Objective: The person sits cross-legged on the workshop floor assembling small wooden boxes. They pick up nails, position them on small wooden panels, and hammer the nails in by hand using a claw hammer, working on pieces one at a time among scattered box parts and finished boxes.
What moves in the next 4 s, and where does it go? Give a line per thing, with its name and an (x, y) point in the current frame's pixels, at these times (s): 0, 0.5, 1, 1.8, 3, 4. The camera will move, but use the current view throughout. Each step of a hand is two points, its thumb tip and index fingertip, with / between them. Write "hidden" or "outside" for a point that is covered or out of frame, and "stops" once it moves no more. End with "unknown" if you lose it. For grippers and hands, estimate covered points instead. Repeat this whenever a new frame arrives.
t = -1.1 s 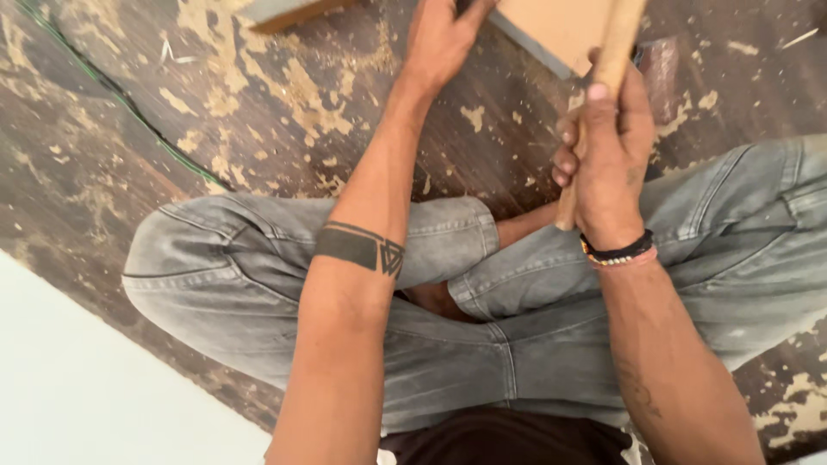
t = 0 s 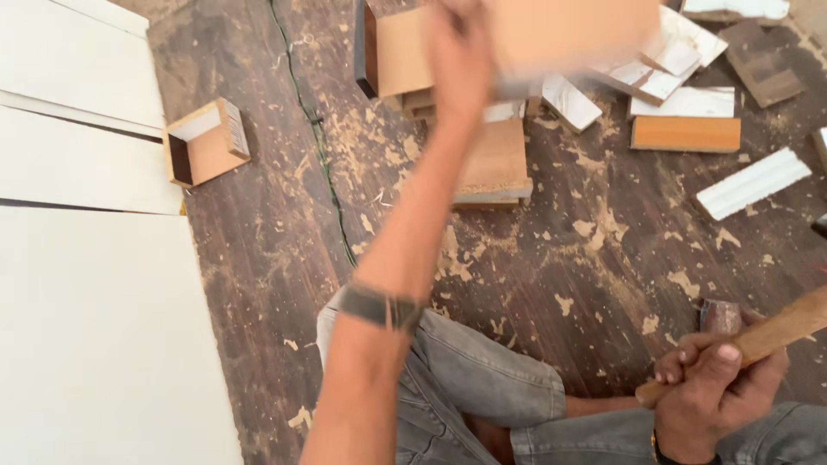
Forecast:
wooden-handled claw hammer: (773, 332) (749, 305) (725, 301) (738, 306) (688, 302) (675, 295)
flat square tan wooden panel: hidden (495, 14) (491, 8) (604, 224) (606, 192) (614, 228)
left hand: (482, 12)/(478, 5) (465, 83)/(464, 78) (481, 33)/(480, 29) (567, 208)/(567, 200) (595, 235)/(596, 225) (603, 237)/(605, 226)
right hand: (730, 340)/(739, 321) (707, 329)/(712, 307) (699, 319)/(697, 297) (709, 325)/(701, 315) (672, 318)/(665, 299) (658, 315)/(653, 297)

